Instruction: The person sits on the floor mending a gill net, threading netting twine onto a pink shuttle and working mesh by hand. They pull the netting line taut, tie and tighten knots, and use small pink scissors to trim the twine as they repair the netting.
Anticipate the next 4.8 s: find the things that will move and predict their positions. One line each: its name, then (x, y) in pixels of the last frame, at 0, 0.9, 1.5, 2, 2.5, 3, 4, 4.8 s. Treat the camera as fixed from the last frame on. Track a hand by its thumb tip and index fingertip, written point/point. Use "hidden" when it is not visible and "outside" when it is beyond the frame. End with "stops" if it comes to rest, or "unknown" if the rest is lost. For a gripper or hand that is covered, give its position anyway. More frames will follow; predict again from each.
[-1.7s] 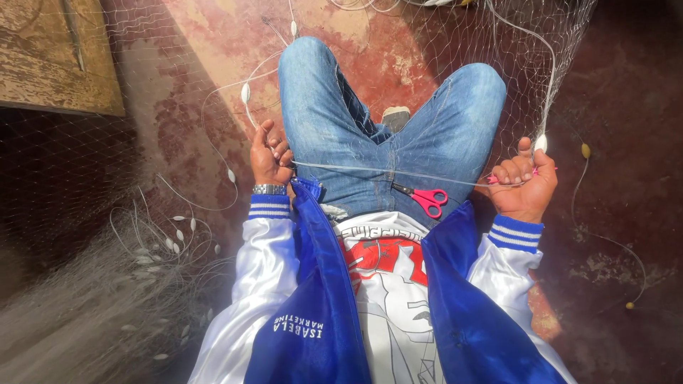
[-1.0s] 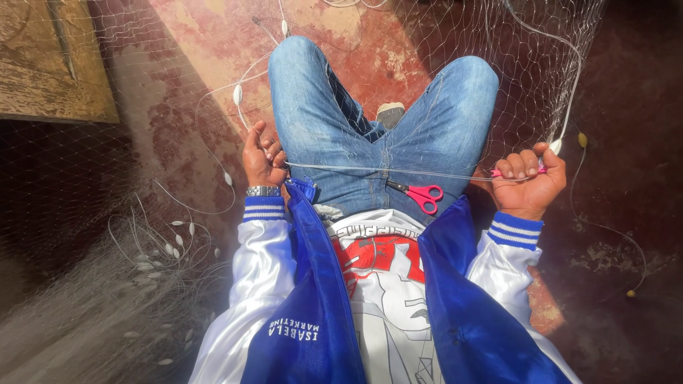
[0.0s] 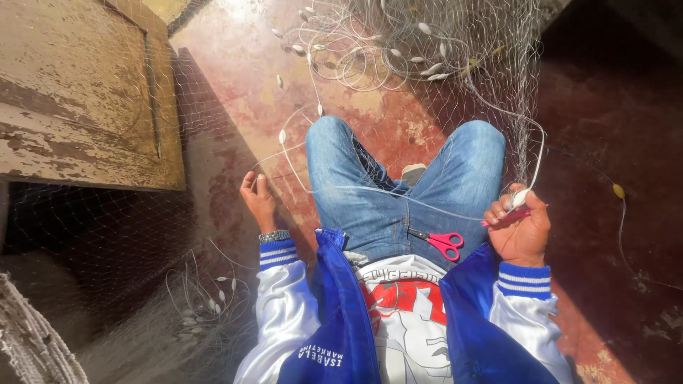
fishing net with white floats: (470, 59) outside (501, 36) (498, 38) (495, 41) (495, 43) (439, 32) (488, 64)
pink netting shuttle: (512, 215) (460, 227) (566, 228) (567, 231) (559, 232) (563, 232) (454, 222) (548, 200)
left hand: (260, 175)/(249, 174) (385, 212)/(398, 194) (296, 187)/(290, 189) (301, 190)/(292, 191) (300, 194)/(291, 189) (292, 194)/(286, 190) (357, 211)/(383, 209) (252, 190)/(259, 196)
right hand: (529, 193)/(516, 187) (461, 208)/(446, 212) (610, 208)/(583, 205) (618, 213)/(592, 221) (603, 209)/(583, 221) (601, 210)/(582, 217) (434, 210)/(432, 202) (556, 181)/(572, 181)

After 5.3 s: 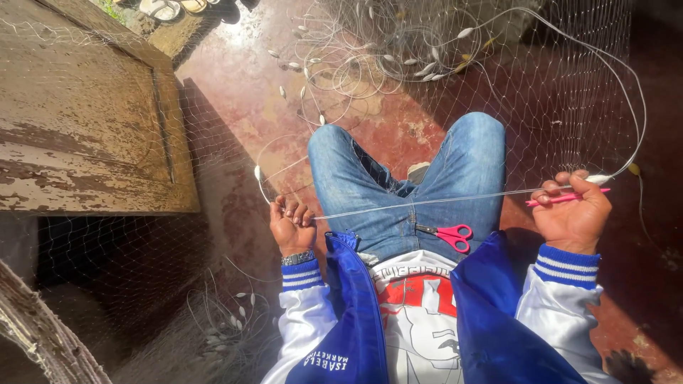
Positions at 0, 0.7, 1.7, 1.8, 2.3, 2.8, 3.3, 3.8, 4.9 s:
fishing net with white floats: (459, 59) (447, 54) (449, 50) (473, 61) (467, 56) (456, 49) (462, 47) (449, 44) (451, 41)
pink netting shuttle: (566, 197) (497, 208) (512, 182) (527, 178) (583, 188) (587, 196) (580, 197) (567, 198) (581, 200)
left hand: (274, 200)/(280, 202) (249, 218)/(254, 225) (280, 207)/(302, 210) (250, 206)/(267, 206) (234, 212)/(246, 210) (242, 206)/(247, 207) (239, 209)/(244, 211) (234, 210)/(237, 212) (227, 213)/(232, 216)
right hand: (570, 181)/(581, 178) (512, 181)/(498, 182) (510, 161)/(518, 161) (528, 156)/(539, 156) (597, 173)/(609, 174) (601, 181)/(611, 183) (588, 183)/(603, 181) (592, 184)/(589, 169) (592, 189)/(597, 173)

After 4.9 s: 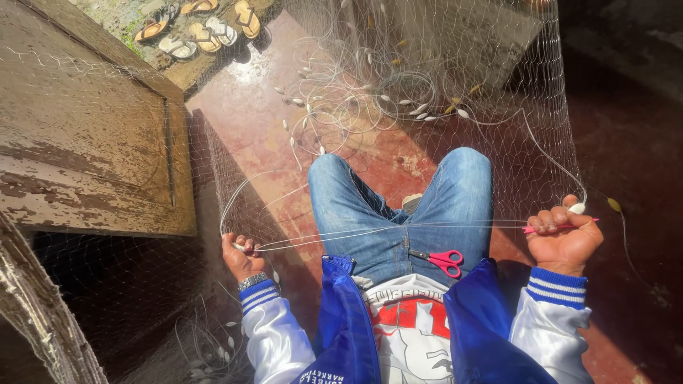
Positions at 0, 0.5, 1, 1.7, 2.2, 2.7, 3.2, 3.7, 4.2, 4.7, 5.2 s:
fishing net with white floats: (438, 85) (421, 78) (405, 70) (409, 39) (356, 4) outside outside (423, 9) (421, 26) (403, 3) outside
pink netting shuttle: (558, 226) (507, 231) (486, 248) (500, 235) (434, 253) (446, 220) (382, 72) (599, 96) outside (634, 81) (534, 95)
small pink-handled scissors: (440, 260) (440, 260) (440, 260) (440, 260) (440, 260) (414, 189) (378, 93) (581, 115) outside (615, 109) (524, 122)
left hand: (228, 233)/(232, 237) (216, 215)/(226, 215) (367, 143)/(410, 134) (329, 24)/(370, 12) (304, 23)/(316, 16) (245, 26)/(257, 18) (315, 44)/(329, 35) (333, 52)/(341, 44) (414, 33)/(460, 35) (389, 7)/(411, 5) outside
right hand: (567, 216)/(571, 202) (518, 213)/(513, 207) (463, 247)/(470, 244) (477, 228)/(481, 232) (430, 258)/(430, 247) (452, 223)/(447, 218) (360, 76)/(336, 76) (562, 87)/(554, 102) outside/(676, 103) (603, 64)/(596, 88) (508, 90)/(504, 103)

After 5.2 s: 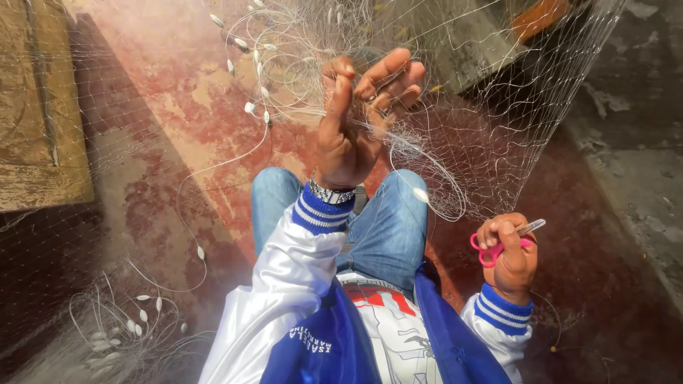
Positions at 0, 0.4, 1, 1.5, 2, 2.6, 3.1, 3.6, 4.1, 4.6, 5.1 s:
fishing net with white floats: (438, 107) (418, 98) (408, 95) (378, 84) (375, 85) (379, 91) (373, 92) (372, 93) (369, 93) (364, 100) (343, 107)
pink netting shuttle: (524, 243) (518, 237) (512, 229) (531, 199) (488, 193) (487, 197) (480, 195) (478, 193) (490, 192) (491, 188) (484, 190)
small pink-handled scissors: (502, 241) (495, 235) (492, 230) (524, 198) (470, 182) (453, 183) (444, 186) (445, 185) (459, 185) (455, 181) (442, 183)
left hand: (344, 80)/(354, 80) (385, 119)/(377, 92) (360, 110)/(380, 104) (366, 117)/(377, 131) (369, 116)/(379, 132) (383, 119)/(395, 136) (382, 120)/(395, 137) (379, 122)/(391, 136) (388, 123)/(397, 129) (359, 137)/(376, 135) (351, 179)/(363, 170)
right hand: (503, 224)/(495, 233) (499, 216)/(490, 224) (495, 209)/(485, 212) (548, 198)/(537, 172) (469, 180)/(472, 166) (456, 173)/(454, 166) (449, 175)/(445, 167) (448, 170)/(447, 159) (461, 166)/(455, 158) (461, 163)/(459, 161) (446, 166)/(447, 159)

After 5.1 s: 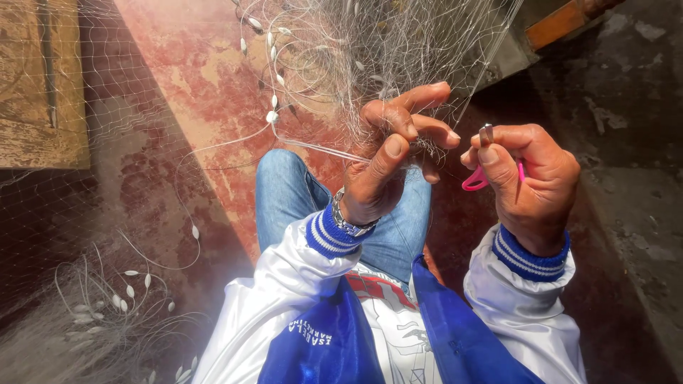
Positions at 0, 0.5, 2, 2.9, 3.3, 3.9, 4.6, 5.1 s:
fishing net with white floats: (400, 69) (403, 75) (405, 70) (490, 165) (511, 159) (452, 127) (441, 176) (440, 139)
pink netting shuttle: (520, 171) (506, 179) (459, 153) (570, 281) (578, 293) (525, 253) (439, 245) (412, 244)
small pink-handled scissors: (480, 160) (465, 159) (430, 178) (569, 303) (573, 305) (506, 263) (431, 248) (407, 239)
left hand: (400, 143)/(409, 137) (409, 151)/(416, 146) (364, 112)/(382, 116) (462, 162)/(467, 160) (488, 139)/(500, 131) (385, 87)/(396, 99) (419, 144)/(410, 149) (404, 126)/(383, 127)
right hand: (484, 144)/(483, 139) (467, 150)/(469, 145) (438, 151)/(417, 134) (581, 271)/(564, 267) (584, 282)/(571, 277) (531, 241)/(515, 238) (430, 238)/(429, 229) (407, 241)/(409, 238)

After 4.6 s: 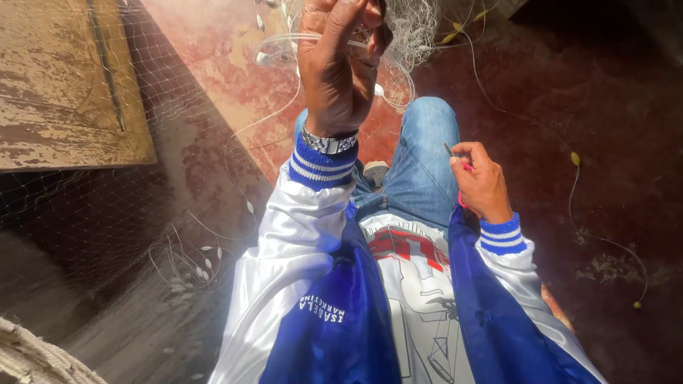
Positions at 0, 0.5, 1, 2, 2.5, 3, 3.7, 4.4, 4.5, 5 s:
fishing net with white floats: (400, 37) outside outside outside outside outside outside outside outside outside
pink netting shuttle: (467, 167) (443, 177) (437, 175) outside outside outside outside outside outside outside
small pink-handled scissors: (457, 171) (435, 172) (430, 184) (421, 183) stops
left hand: outside/(357, 12) outside outside outside (419, 8)/(373, 1) outside outside outside outside outside
right hand: (455, 161)/(455, 153) (436, 175)/(438, 171) (427, 175)/(436, 168) outside outside outside outside outside outside outside

